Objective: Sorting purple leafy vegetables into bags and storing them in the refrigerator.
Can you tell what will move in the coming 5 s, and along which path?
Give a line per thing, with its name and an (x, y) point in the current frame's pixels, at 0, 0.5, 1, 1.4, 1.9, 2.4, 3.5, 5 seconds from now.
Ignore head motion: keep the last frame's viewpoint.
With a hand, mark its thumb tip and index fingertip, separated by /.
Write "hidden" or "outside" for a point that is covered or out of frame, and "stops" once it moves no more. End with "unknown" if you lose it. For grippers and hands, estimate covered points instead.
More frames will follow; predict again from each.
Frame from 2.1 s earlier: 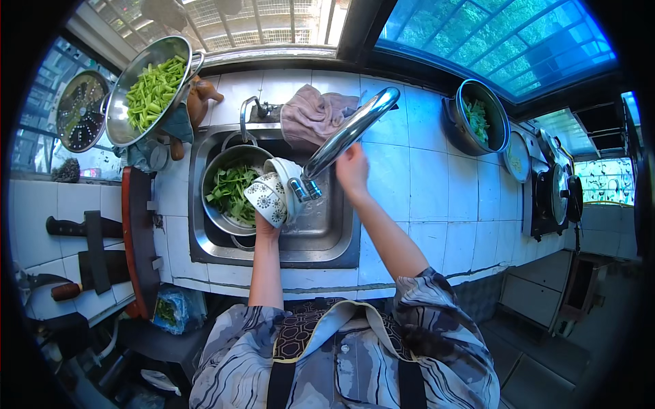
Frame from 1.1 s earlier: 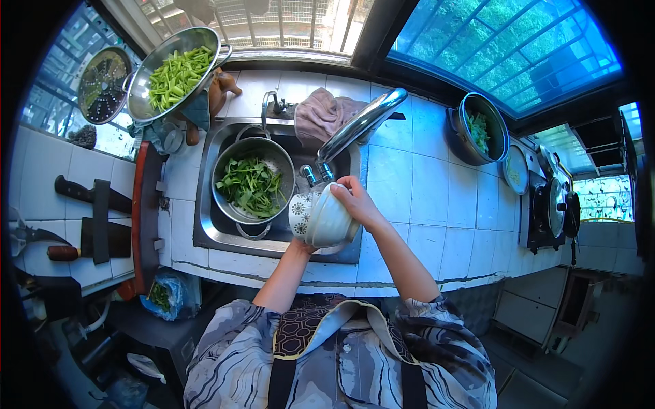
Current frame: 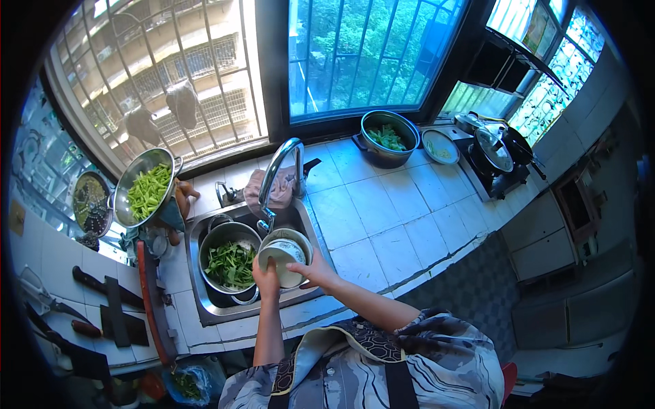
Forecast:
stack of ceramic bowls: (283, 259) (295, 233) (266, 164) (260, 186) (328, 255) (472, 285) (569, 278) (597, 198)
left hand: (272, 258)/(267, 249) (287, 241)/(246, 224) (268, 185)/(195, 159) (260, 202)/(198, 185) (321, 268)/(300, 234) (464, 284)/(461, 268) (577, 269)/(573, 269) (592, 194)/(592, 194)
right hand: (288, 266)/(302, 247) (315, 237)/(322, 213) (282, 182)/(319, 121) (276, 202)/(304, 149) (343, 266)/(358, 238) (475, 295)/(480, 285) (575, 290)/(568, 288) (593, 191)/(598, 192)

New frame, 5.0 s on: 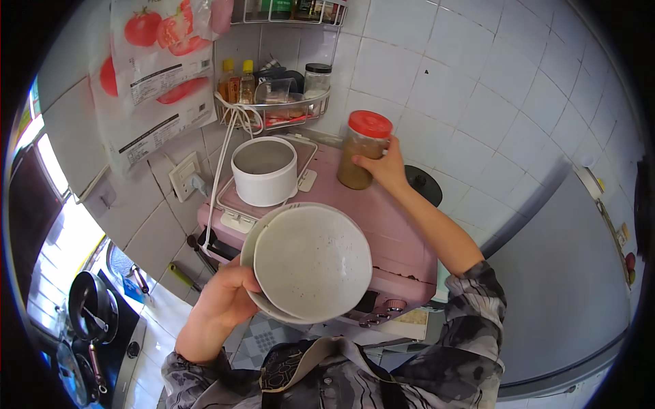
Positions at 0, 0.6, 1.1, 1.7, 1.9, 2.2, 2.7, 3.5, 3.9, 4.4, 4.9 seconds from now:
stack of ceramic bowls: (308, 263) (377, 183) (380, 175) stops
jar with red lid: (362, 150) (335, 129) stops
small dark scrap: (427, 72) (427, 72) (427, 72) (427, 72) (427, 72) (427, 72) (427, 72) hidden hidden hidden outside
left hand: (253, 285)/(279, 251) (337, 197)/(347, 185) (352, 182)/(350, 171) (358, 151)/(349, 158) (358, 147)/(350, 162) (355, 153)/(356, 158) (352, 152)/(350, 154) (355, 163)/(349, 150) (340, 181)/(339, 161) (333, 305)/(336, 291) outside
right hand: (354, 159)/(386, 134) (405, 137)/(380, 150) (395, 147)/(384, 150) (389, 150)/(390, 155) (386, 151)/(389, 154) (383, 152)/(390, 155) (388, 132)/(392, 135) (432, 77)/(434, 78) (448, 109)/(445, 110) (425, 285)/(419, 294) outside

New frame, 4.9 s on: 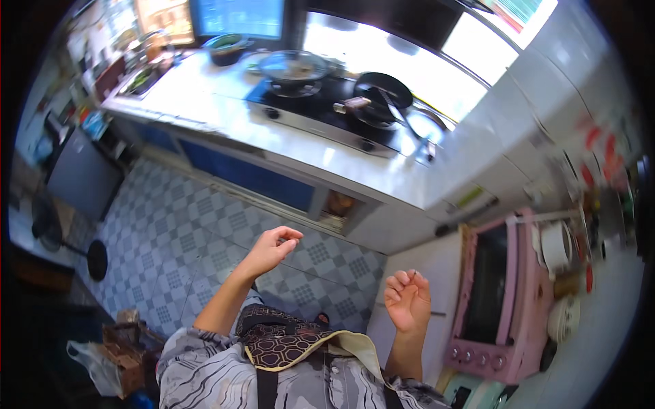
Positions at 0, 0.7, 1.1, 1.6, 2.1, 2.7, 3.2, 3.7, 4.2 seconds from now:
small dark scrap: (413, 272) (132, 124) (102, 103) (83, 89) hidden hidden hidden hidden hidden
left hand: (296, 244)/(302, 239) (96, 210)/(99, 207) (82, 188)/(84, 186) (73, 154)/(75, 153) (71, 149)/(72, 148) (58, 136)/(55, 136) (45, 131)/(48, 133) (44, 135)/(47, 136) (42, 125)/(45, 123)
right hand: (418, 276)/(414, 276) (137, 123)/(137, 125) (104, 103)/(103, 104) (83, 88)/(83, 90) (89, 116)/(89, 114) (98, 123)/(99, 123) (95, 128)/(97, 128) (94, 131)/(95, 130) (101, 139)/(103, 138)

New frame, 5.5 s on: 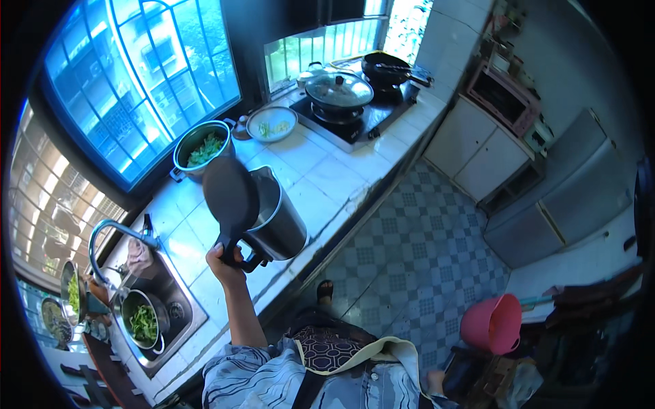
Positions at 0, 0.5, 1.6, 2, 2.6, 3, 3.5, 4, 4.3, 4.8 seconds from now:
steel electric kettle: (261, 215) (242, 161) (246, 154) stops
white plastic bag of purple leafy vegetables: (522, 383) (522, 383) (522, 383) (522, 383) (522, 383) (522, 383) (522, 383) (501, 399) (520, 380) (559, 301)
left hand: (213, 246)/(230, 243) (217, 187)/(229, 188) (237, 168)/(223, 173) (408, 192)/(406, 191) (491, 221)/(486, 222) (508, 207)/(508, 209) (506, 215)/(506, 214) (519, 269)/(517, 263) (516, 287)/(513, 280) (442, 329)/(436, 325)
right hand: (428, 374)/(430, 374) (442, 326)/(443, 328) (422, 279)/(425, 276) (440, 233)/(439, 231) (483, 266)/(481, 274) (520, 247)/(522, 251) (521, 303)/(523, 310) (506, 401)/(505, 408) (535, 382)/(534, 381) (583, 308)/(583, 304)

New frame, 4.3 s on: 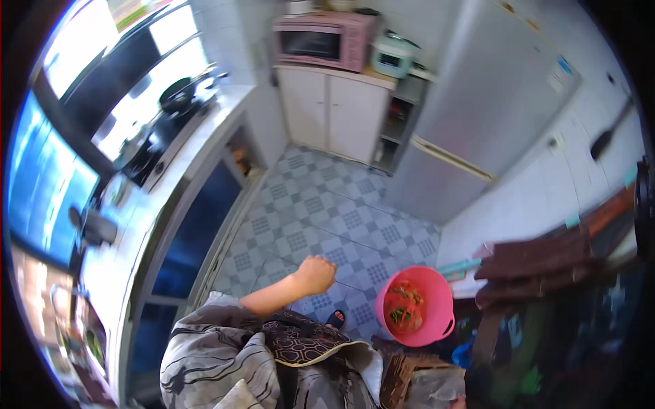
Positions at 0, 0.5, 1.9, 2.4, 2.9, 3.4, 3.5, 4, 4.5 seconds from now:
white plastic bag of purple leafy vegetables: (436, 390) (320, 337) (75, 301) (102, 296) (91, 297) stops
left hand: (332, 283)/(327, 273) (220, 336)/(218, 332) (86, 317)/(81, 310) (111, 326)/(102, 312) (85, 309)/(85, 303) (125, 277)/(128, 272) (137, 258)/(140, 252) (198, 170)/(203, 165) (249, 17)/(251, 10)
right hand: (463, 394)/(463, 391) (395, 363)/(393, 352) (87, 303)/(85, 303) (118, 283)/(107, 268) (84, 299)/(84, 296) (153, 282)/(158, 274) (166, 265)/(171, 257) (209, 150)/(213, 144) (278, 2)/(280, 2)

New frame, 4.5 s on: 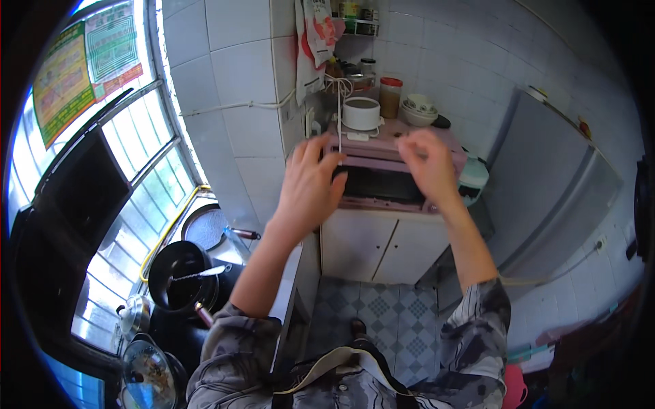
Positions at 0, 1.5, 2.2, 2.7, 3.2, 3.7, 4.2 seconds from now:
small clear plastic bag: hidden (283, 188) outside hidden hidden hidden hidden
left hand: (340, 176)/(341, 157) (267, 211)/(260, 204) outside unknown
right hand: (401, 145)/(402, 142) (299, 195)/(305, 190) outside unknown

